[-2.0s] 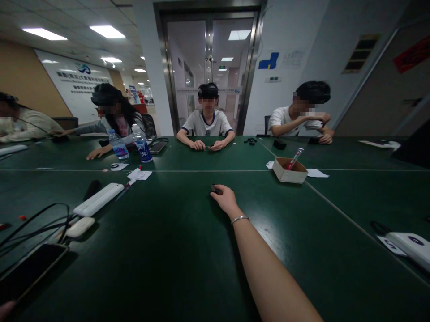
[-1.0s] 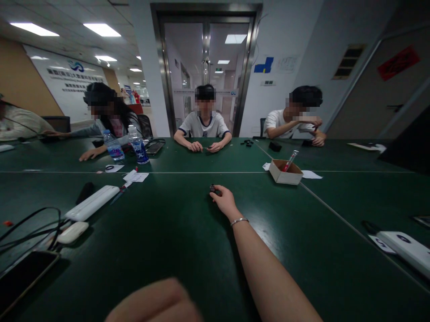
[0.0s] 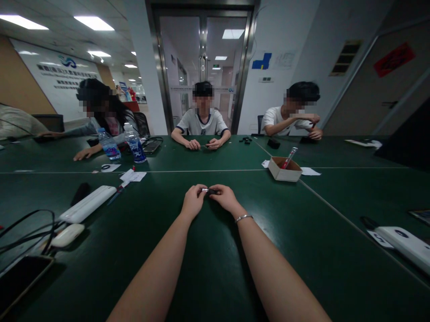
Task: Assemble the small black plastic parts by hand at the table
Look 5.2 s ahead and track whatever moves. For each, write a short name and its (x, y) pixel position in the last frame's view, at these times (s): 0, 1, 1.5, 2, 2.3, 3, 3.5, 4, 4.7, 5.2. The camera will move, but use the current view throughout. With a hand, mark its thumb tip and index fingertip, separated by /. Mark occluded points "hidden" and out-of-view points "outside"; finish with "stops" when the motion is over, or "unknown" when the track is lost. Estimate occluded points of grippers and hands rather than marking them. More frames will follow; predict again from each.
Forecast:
left hand: (204, 191)/(207, 189) (204, 188)/(206, 191) (205, 187)/(205, 194) (204, 185)/(205, 194) (204, 184)/(205, 196) (202, 184)/(203, 200) (203, 186)/(204, 195) (205, 188)/(206, 188) (205, 187)/(205, 193) (204, 187)/(204, 185)
right hand: (210, 197)/(208, 190) (213, 189)/(213, 184) (213, 190)/(213, 184) (213, 191)/(213, 184) (213, 192)/(212, 185) (212, 193)/(212, 185) (213, 191)/(213, 184) stops

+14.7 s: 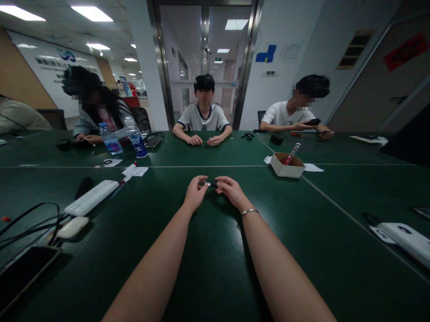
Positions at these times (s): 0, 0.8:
right hand: (216, 184)/(216, 180) (210, 192)/(211, 189)

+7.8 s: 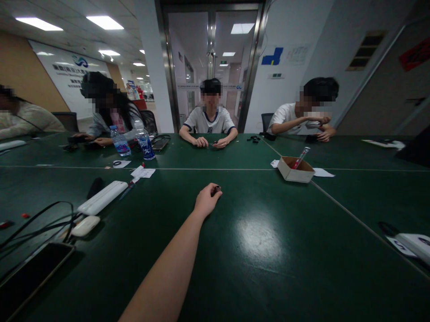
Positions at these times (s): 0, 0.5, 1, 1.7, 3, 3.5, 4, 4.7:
left hand: (221, 193)/(221, 189) (220, 192)/(221, 189) (217, 188)/(217, 185) (215, 183)/(214, 181) (209, 181)/(210, 180) (209, 179)/(208, 186) (209, 178)/(207, 189) (208, 177)/(207, 192)

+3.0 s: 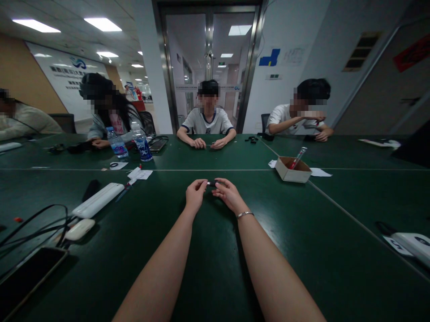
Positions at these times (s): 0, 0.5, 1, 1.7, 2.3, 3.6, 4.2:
left hand: (206, 182)/(207, 181) (206, 180)/(205, 187) (206, 179)/(204, 190) (205, 178)/(204, 193) (206, 180)/(207, 192) (207, 181)/(208, 184) (207, 182)/(209, 181)

